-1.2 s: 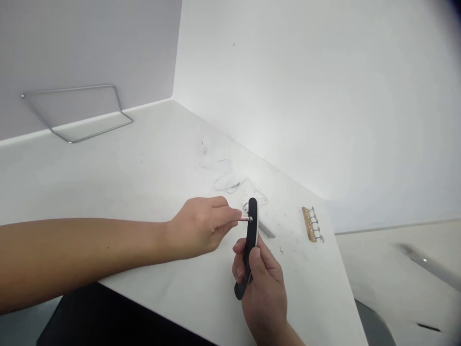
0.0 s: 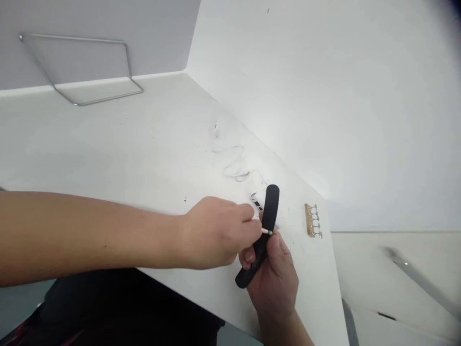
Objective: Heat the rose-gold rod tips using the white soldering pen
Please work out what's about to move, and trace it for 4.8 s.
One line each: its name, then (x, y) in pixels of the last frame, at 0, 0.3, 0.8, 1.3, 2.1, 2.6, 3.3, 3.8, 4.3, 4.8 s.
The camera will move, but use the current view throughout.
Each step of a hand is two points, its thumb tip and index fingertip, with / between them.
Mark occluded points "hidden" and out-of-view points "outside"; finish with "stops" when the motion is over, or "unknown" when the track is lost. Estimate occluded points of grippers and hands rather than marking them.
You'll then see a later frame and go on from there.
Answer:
curved black nail file: (264, 238) (264, 243) (268, 247) (271, 251) (274, 255) (277, 251) (276, 244) (270, 235) (273, 236) (277, 235)
rose-gold rod with silver tip: (248, 226) (248, 226) (252, 230) (254, 234) (253, 213) (256, 218) (256, 229) (249, 236) (250, 247) (248, 254)
left hand: (241, 226)/(245, 230) (240, 225)/(247, 229) (241, 228)/(253, 234) (247, 235)/(257, 237) (250, 214)/(256, 220) (252, 222)/(251, 232) (248, 230)/(249, 242) (246, 239)/(240, 246) (252, 244)/(241, 254) (249, 247)/(241, 260)
right hand: (273, 232)/(258, 228) (273, 239)/(261, 228) (277, 243)/(263, 222) (277, 255)/(269, 242) (283, 263)/(276, 259) (286, 261)/(277, 245) (289, 245)/(276, 228) (279, 231)/(267, 221) (279, 230)/(275, 218) (285, 232)/(280, 217)

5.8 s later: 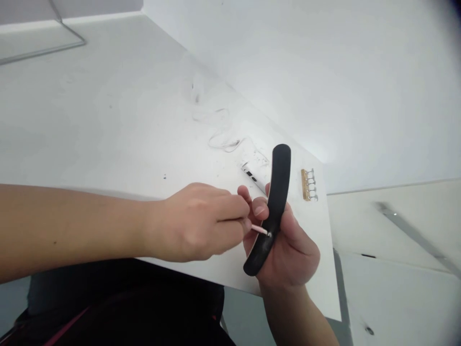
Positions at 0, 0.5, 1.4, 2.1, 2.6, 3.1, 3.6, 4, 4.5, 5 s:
rose-gold rod with silver tip: (246, 224) (237, 246) (245, 234) (239, 248) (243, 233) (244, 225) (242, 225) (239, 243) (240, 224) (243, 263)
left hand: (240, 224)/(235, 237) (237, 249)/(219, 258) (240, 231)/(230, 241) (239, 239)/(227, 248) (238, 231)/(231, 242) (238, 229)/(226, 241) (237, 229)/(227, 238) (236, 241)/(223, 250) (229, 215)/(253, 225) (254, 250)/(286, 263)

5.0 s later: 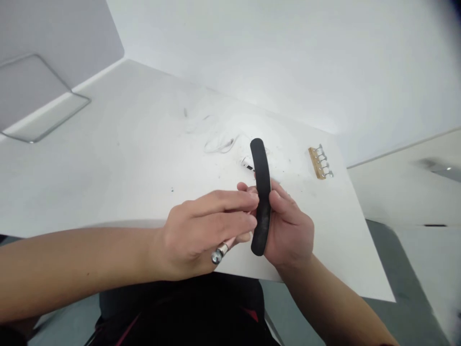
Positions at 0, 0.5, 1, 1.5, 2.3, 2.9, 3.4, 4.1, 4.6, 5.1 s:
curved black nail file: (264, 197) (272, 203) (265, 208) (264, 204) (274, 188) (263, 184) (274, 191) (261, 111) (204, 94) (195, 97)
rose-gold rod with silver tip: (230, 242) (245, 188) (251, 210) (257, 244) (237, 186) (224, 170) (227, 176) (226, 178) (225, 175) (223, 173)
left hand: (241, 231)/(266, 236) (248, 190)/(248, 185) (254, 218)/(276, 211) (265, 239)/(287, 248) (242, 191)/(245, 189) (235, 168)/(229, 172) (235, 172)/(230, 179) (227, 175)/(227, 179) (225, 176)/(225, 178) (224, 171)/(224, 175)
right hand: (271, 191)/(262, 184) (281, 193)/(273, 191) (272, 193)/(261, 199) (271, 194)/(261, 197) (273, 194)/(280, 169) (276, 198)/(265, 188) (292, 188)/(273, 195) (256, 109)/(249, 103) (202, 85)/(204, 78) (228, 114)/(228, 106)

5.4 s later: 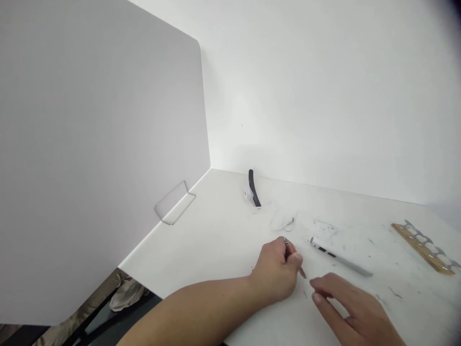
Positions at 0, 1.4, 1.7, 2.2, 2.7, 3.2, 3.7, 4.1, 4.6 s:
rose-gold rod with silver tip: (295, 259) (307, 270) (309, 273) (286, 254) (287, 260) (288, 259) (288, 260) (290, 261) (291, 259)
left hand: (296, 257)/(296, 261) (327, 278)/(319, 283) (328, 282)/(320, 286) (306, 265)/(302, 270) (304, 263)/(304, 263) (305, 264)/(305, 267) (304, 266)/(303, 266) (304, 266)/(303, 275) (306, 270)/(302, 277)
right hand: (317, 295)/(311, 293) (315, 285)/(320, 307) (313, 284)/(319, 307) (312, 292)/(316, 305) (313, 296)/(315, 304) (312, 300)/(314, 303) (313, 301)/(314, 304) (314, 301)/(316, 306) (313, 302)/(317, 307)

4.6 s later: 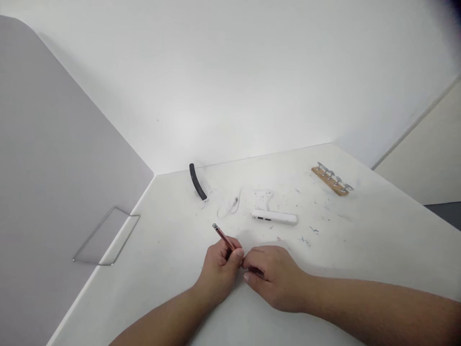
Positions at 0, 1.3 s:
rose-gold rod with silver tip: (228, 243) (238, 242)
left hand: (240, 248)/(239, 255) (244, 253)/(249, 252)
right hand: (250, 274)/(253, 277) (251, 263)/(248, 260)

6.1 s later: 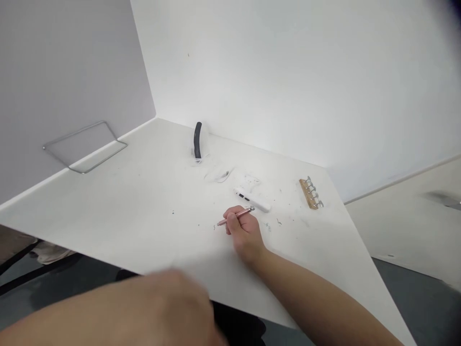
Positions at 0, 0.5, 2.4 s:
rose-gold rod with silver tip: (236, 216) (236, 219) (242, 209)
left hand: outside/(216, 320) (225, 193)/(221, 206) (230, 214)/(229, 215)
right hand: (230, 213)/(225, 222) (228, 213)/(226, 224) (236, 213)/(235, 210)

